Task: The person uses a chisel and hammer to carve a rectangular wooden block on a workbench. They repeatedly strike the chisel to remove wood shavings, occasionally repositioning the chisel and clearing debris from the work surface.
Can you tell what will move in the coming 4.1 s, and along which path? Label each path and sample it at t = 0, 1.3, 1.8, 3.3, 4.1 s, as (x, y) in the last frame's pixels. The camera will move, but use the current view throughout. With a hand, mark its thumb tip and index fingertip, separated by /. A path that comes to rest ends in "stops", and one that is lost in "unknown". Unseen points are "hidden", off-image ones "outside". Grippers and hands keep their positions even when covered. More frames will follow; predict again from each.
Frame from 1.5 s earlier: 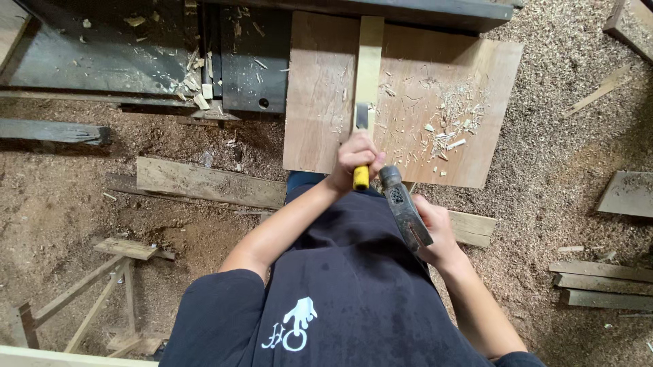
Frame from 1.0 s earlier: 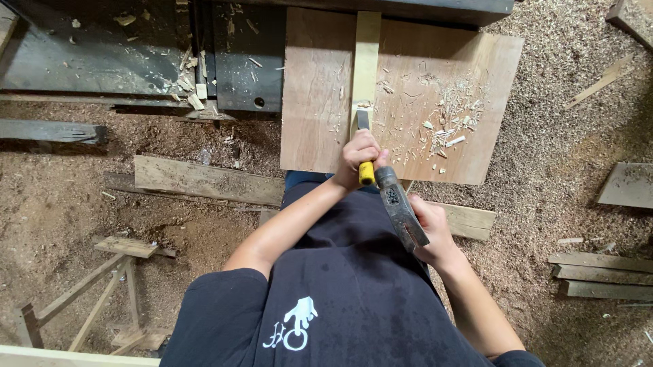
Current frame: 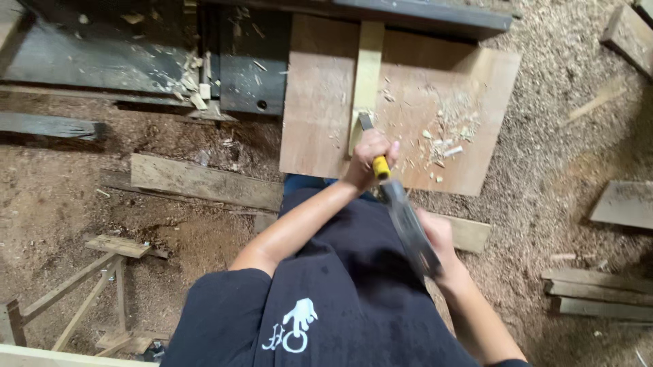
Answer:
claw hammer: (410, 228) (415, 217) (384, 211) (397, 230) (411, 211)
left hand: (395, 140)/(385, 154) (398, 142)/(385, 152) (392, 149)/(381, 159) (397, 149)/(386, 157) (391, 170)/(379, 169)
right hand: (401, 224)/(400, 216) (408, 224)/(407, 214) (381, 216)/(389, 217) (389, 230)/(399, 230) (407, 217)/(407, 210)

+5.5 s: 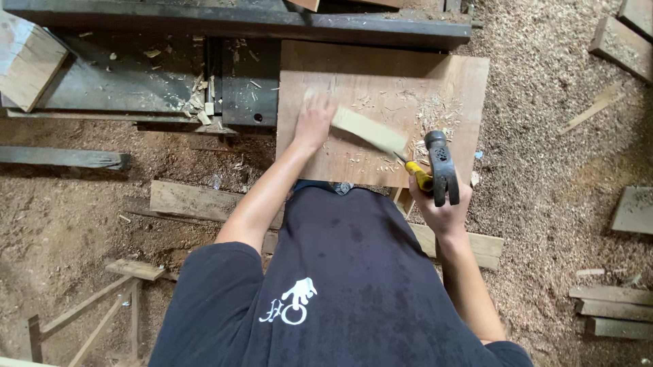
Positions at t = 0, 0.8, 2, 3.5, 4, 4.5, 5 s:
yellow-handled chisel: (414, 170) (384, 156) (355, 125) (362, 129) (366, 135) (366, 129) (356, 133)
claw hammer: (442, 168) (404, 171) (357, 165) (388, 196) (388, 195) (383, 197) (387, 189)
pale rectangular wooden block: (356, 123) (354, 107) stops
left hand: (326, 115)/(336, 98) (356, 140)/(336, 114) (364, 154)/(366, 144) (366, 140)/(368, 131) (369, 147)/(372, 142) (371, 141)/(372, 133) (359, 146)/(362, 143)
right hand: (412, 178)/(426, 168) (383, 180)/(398, 172) (372, 171)/(369, 161) (385, 206)/(385, 196) (387, 202)/(389, 198) (377, 203)/(381, 198) (385, 197)/(389, 196)

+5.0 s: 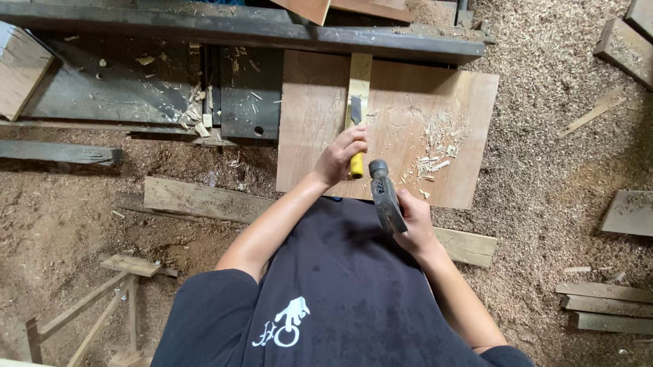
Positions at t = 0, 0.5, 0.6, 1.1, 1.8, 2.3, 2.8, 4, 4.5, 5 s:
claw hammer: (387, 197) (376, 197) (370, 192) (376, 194) (384, 207) (356, 191) (384, 192) (388, 192) (365, 191) (370, 194)
left hand: (359, 152)/(362, 150) (360, 144)/(362, 138) (361, 141)/(362, 136) (352, 159)/(353, 157) (363, 140)/(362, 141) (358, 142)/(363, 138) (362, 153)/(362, 149) (358, 155)/(356, 154) (362, 143)/(355, 142) (364, 163)/(365, 157)
right hand: (384, 205)/(388, 204) (373, 205)/(377, 199) (369, 203)/(375, 199) (375, 204)/(379, 195) (383, 217)/(383, 206) (363, 201)/(373, 201) (381, 199)/(388, 196) (387, 200)/(389, 195) (367, 204)/(375, 203) (370, 203)/(378, 205)

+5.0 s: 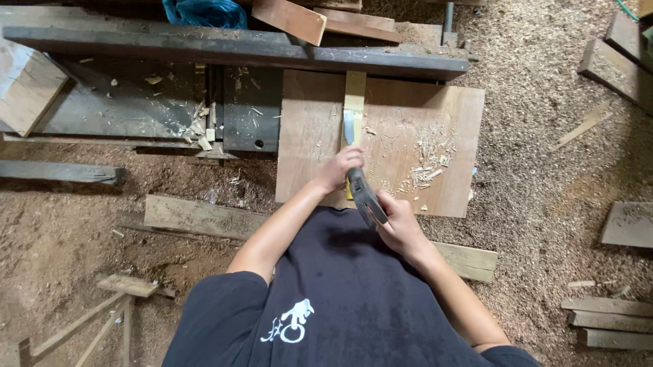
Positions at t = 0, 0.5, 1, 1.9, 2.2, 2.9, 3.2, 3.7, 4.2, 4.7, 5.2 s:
yellow-handled chisel: (350, 154) (347, 151) (348, 149) (353, 147) (353, 144) (358, 151) (357, 142) (353, 158) (350, 148) (351, 139) (352, 149)
claw hammer: (365, 199) (381, 200) (359, 213) (376, 207) (370, 204) (386, 195) (377, 195) (372, 198) (382, 200) (369, 188) (384, 199)
left hand: (360, 172)/(360, 167) (358, 160)/(353, 160) (357, 152)/(355, 153) (364, 155)/(357, 154) (362, 154)/(355, 151) (367, 162)/(363, 161) (367, 151)/(361, 150) (363, 172)/(363, 168) (362, 155)/(357, 154) (363, 157)/(356, 158) (360, 161)/(358, 158)
right hand: (366, 207)/(374, 209) (379, 208)/(388, 211) (353, 214)/(360, 211) (373, 213)/(376, 211) (365, 207)/(368, 205) (387, 204)/(387, 197) (375, 204)/(380, 202) (372, 205)/(373, 202) (381, 210)/(384, 209) (372, 199)/(372, 195) (384, 208)/(385, 203)

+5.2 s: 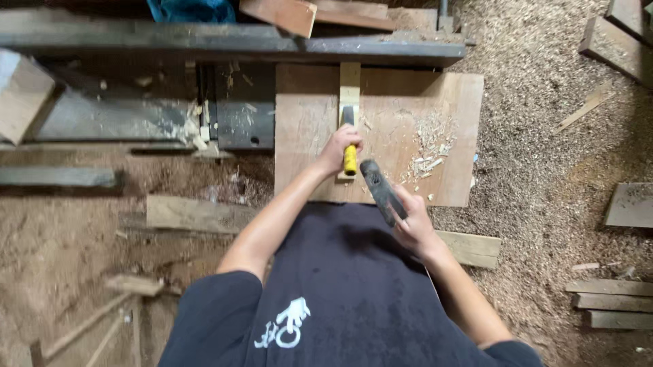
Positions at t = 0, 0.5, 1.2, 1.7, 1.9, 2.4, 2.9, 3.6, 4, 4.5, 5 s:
yellow-handled chisel: (349, 142) (355, 141) (342, 138) (343, 136) (345, 147) (345, 136) (344, 140) (346, 134) (350, 136) (379, 178) (390, 180)
claw hammer: (383, 192) (377, 206) (381, 193) (360, 191) (363, 193) (373, 197) (357, 197) (362, 187) (363, 193) (397, 182) (412, 176)
left hand: (358, 154)/(356, 151) (364, 150)/(360, 149) (351, 146)/(347, 147) (354, 149)/(350, 148) (356, 166)/(351, 162) (354, 142)/(350, 142) (353, 154)/(348, 152) (355, 149)/(351, 148) (360, 160)/(355, 157) (384, 178)/(392, 167) (360, 151)/(334, 126)
right hand: (382, 201)/(384, 196) (374, 213)/(372, 201) (379, 203)/(383, 202) (362, 203)/(370, 203) (363, 199)/(373, 201) (370, 204)/(376, 204) (359, 204)/(366, 204) (365, 196)/(370, 197) (368, 202)/(372, 197) (373, 200)/(391, 181) (383, 190)/(393, 178)

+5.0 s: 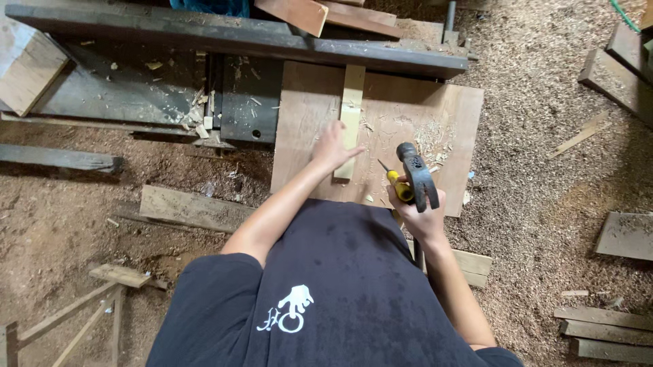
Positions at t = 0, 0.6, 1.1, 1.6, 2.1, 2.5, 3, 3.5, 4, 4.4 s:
yellow-handled chisel: (396, 180) (410, 181) (390, 167) (359, 128) (351, 125) (354, 125) (354, 127) (378, 147) (382, 148) (385, 148)
claw hammer: (418, 177) (440, 178) (415, 162) (443, 157) (443, 168) (439, 167) (439, 168) (440, 181) (432, 179) (464, 181)
pale rectangular wooden block: (349, 122) (340, 130) (339, 145) (340, 138) stops
left hand: (367, 152)/(342, 125) (334, 129)/(345, 120) (351, 162)/(352, 139) (374, 134)/(374, 131) (369, 128)/(364, 128) (370, 128)/(365, 128) (369, 130)/(365, 131) (393, 155)/(386, 148) (411, 163)/(394, 152) (410, 161)/(393, 154)
right hand: (388, 189)/(399, 179) (408, 190)/(421, 178) (390, 183)/(397, 163) (418, 172)/(427, 157) (416, 180)/(426, 165) (413, 182)/(423, 165) (414, 181)/(422, 169) (428, 189)/(423, 191) (420, 194)/(422, 192) (445, 185)/(440, 189)

